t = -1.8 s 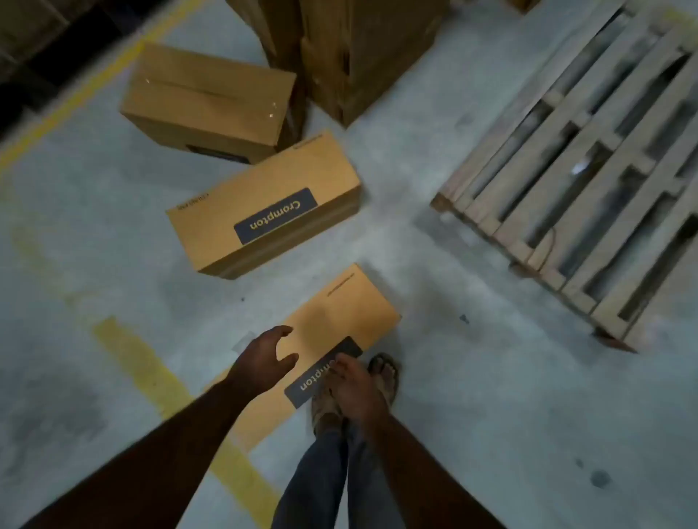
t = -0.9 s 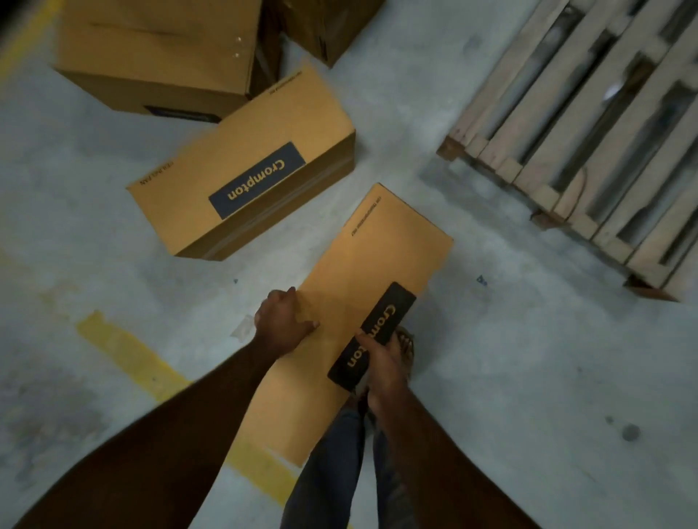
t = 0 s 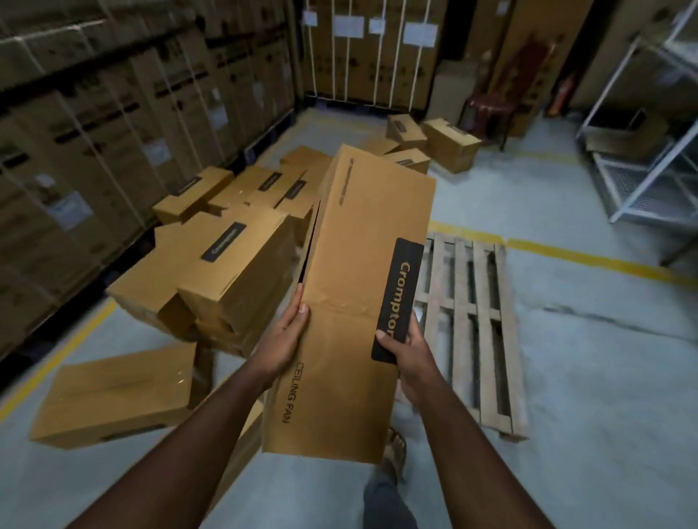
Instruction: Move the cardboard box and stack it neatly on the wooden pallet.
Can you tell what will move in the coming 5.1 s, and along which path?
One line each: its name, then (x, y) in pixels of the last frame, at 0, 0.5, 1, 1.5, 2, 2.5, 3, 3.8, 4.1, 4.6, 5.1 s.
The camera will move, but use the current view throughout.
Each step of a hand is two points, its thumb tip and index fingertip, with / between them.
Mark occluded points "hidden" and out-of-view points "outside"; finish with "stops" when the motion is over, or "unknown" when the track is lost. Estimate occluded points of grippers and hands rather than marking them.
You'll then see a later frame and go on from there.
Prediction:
brown Crompton cardboard box: (349, 305) (389, 228) (381, 209) (381, 208) (387, 237) (400, 251) (409, 255) (406, 262) (408, 265) stops
left hand: (308, 303)/(299, 279) (365, 189)/(369, 190) (355, 177)/(369, 190) (373, 177)/(366, 179) (398, 220)/(382, 208) (386, 241)/(368, 242) (383, 243)/(378, 238) (374, 243)/(368, 237) stops
right hand: (374, 335)/(394, 308) (423, 226)/(427, 218) (398, 195)/(406, 192) (396, 183)/(408, 181) (410, 229)/(416, 227) (412, 232)/(422, 236) (419, 237)/(425, 238) (407, 243)/(416, 253) stops

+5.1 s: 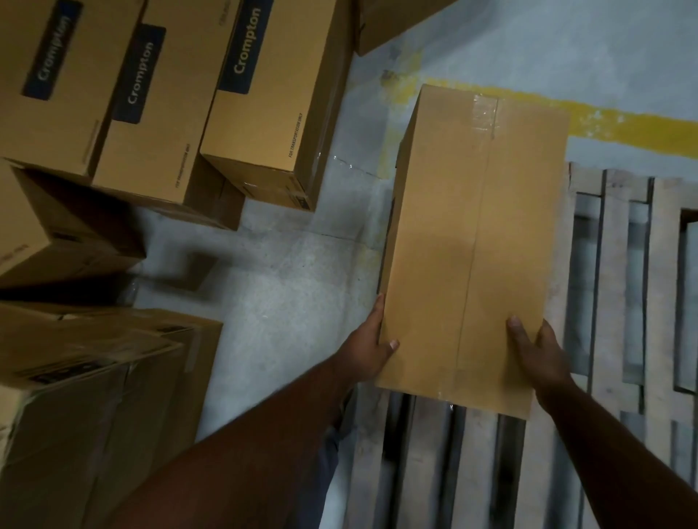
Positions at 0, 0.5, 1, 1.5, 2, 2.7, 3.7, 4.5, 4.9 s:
brown Crompton cardboard box: (474, 249) (468, 266) stops
left hand: (396, 339)/(379, 292) (359, 458)/(348, 407) outside outside outside outside unknown
right hand: (510, 315)/(527, 315) (475, 463)/(478, 422) outside outside outside outside unknown

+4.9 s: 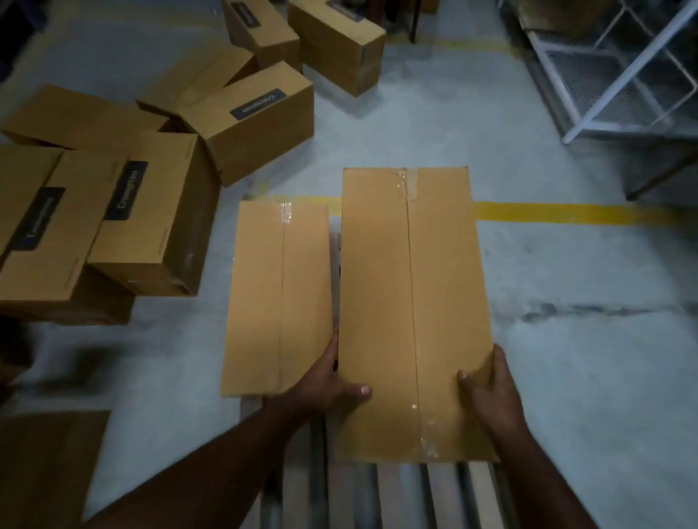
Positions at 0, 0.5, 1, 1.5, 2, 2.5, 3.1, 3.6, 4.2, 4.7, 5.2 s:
brown Crompton cardboard box: (414, 314) (378, 287) (376, 292) (376, 291) (377, 290) (374, 282) stops
left hand: (374, 393)/(352, 326) (352, 342)/(327, 300) (338, 399)/(329, 331) (348, 403)/(335, 346) (330, 386)/(334, 346) (331, 401)/(327, 365) outside unknown
right hand: (460, 370)/(493, 342) (409, 325)/(433, 306) (390, 364)/(429, 341) (399, 372)/(429, 343) (401, 373)/(427, 344) (367, 386)/(373, 355) outside unknown

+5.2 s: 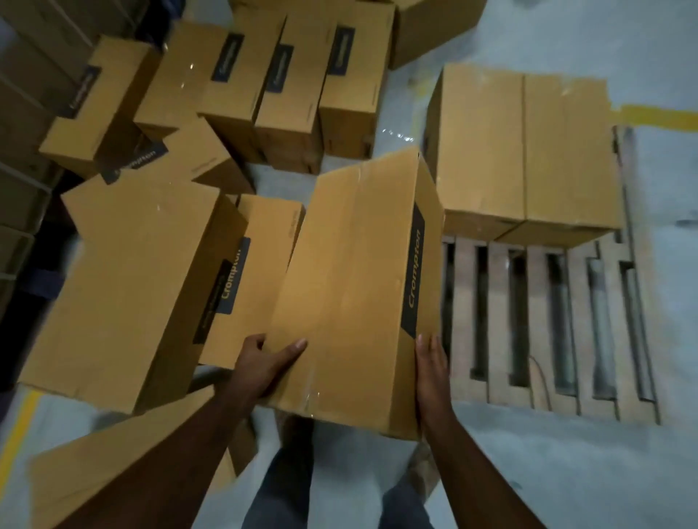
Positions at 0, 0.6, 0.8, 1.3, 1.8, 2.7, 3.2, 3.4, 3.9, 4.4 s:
brown Crompton cardboard box: (358, 294) (580, 358) (696, 399) outside outside (675, 151) (621, 168) (621, 170) (618, 173) (615, 179)
left hand: (302, 340)/(268, 333) (577, 480)/(505, 422) outside/(624, 475) outside outside outside/(668, 161) (637, 214)/(608, 185) (643, 215)/(609, 188) (638, 237)/(615, 189) outside/(667, 201)
right hand: (421, 336)/(435, 331) outside outside outside outside outside outside outside outside outside

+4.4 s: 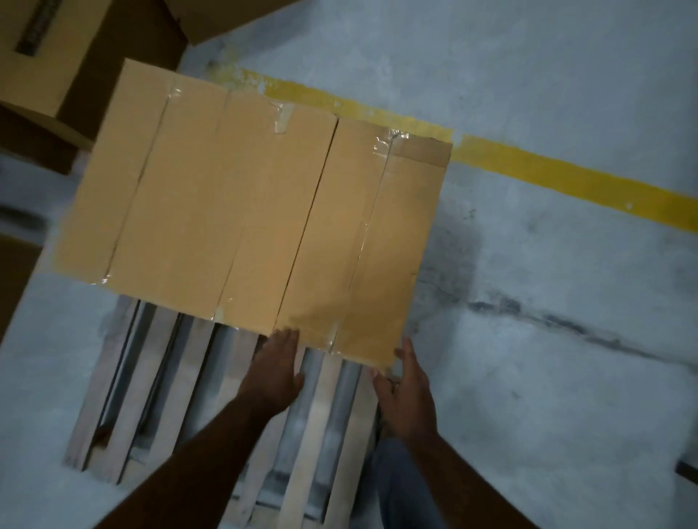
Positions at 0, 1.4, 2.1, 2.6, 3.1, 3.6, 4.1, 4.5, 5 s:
left hand: (307, 369)/(292, 324) outside outside outside outside outside outside outside outside
right hand: (372, 370)/(404, 336) outside outside outside outside outside outside outside outside

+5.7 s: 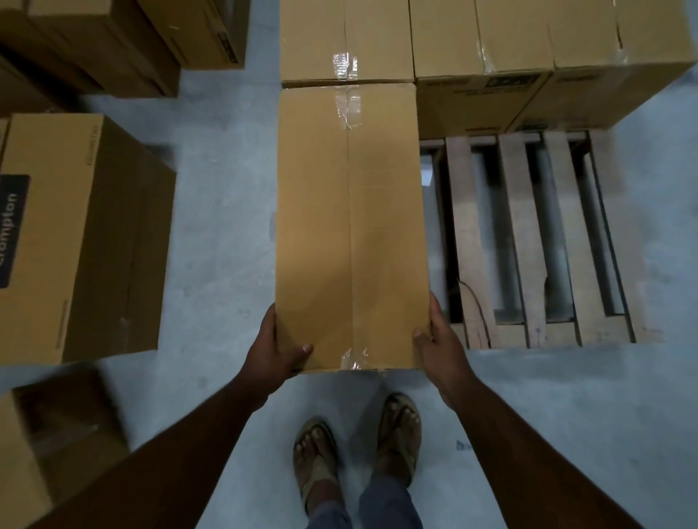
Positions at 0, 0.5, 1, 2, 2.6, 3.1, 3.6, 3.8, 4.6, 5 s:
brown Crompton cardboard box: (55, 447) (55, 447) (55, 447) (55, 447) (23, 481) outside outside outside (583, 270) (490, 254)
left hand: (313, 344)/(287, 304) (307, 342)/(271, 319) outside outside outside outside unknown
right hand: (418, 328)/(431, 290) (432, 340)/(452, 320) outside/(275, 521) outside outside outside unknown

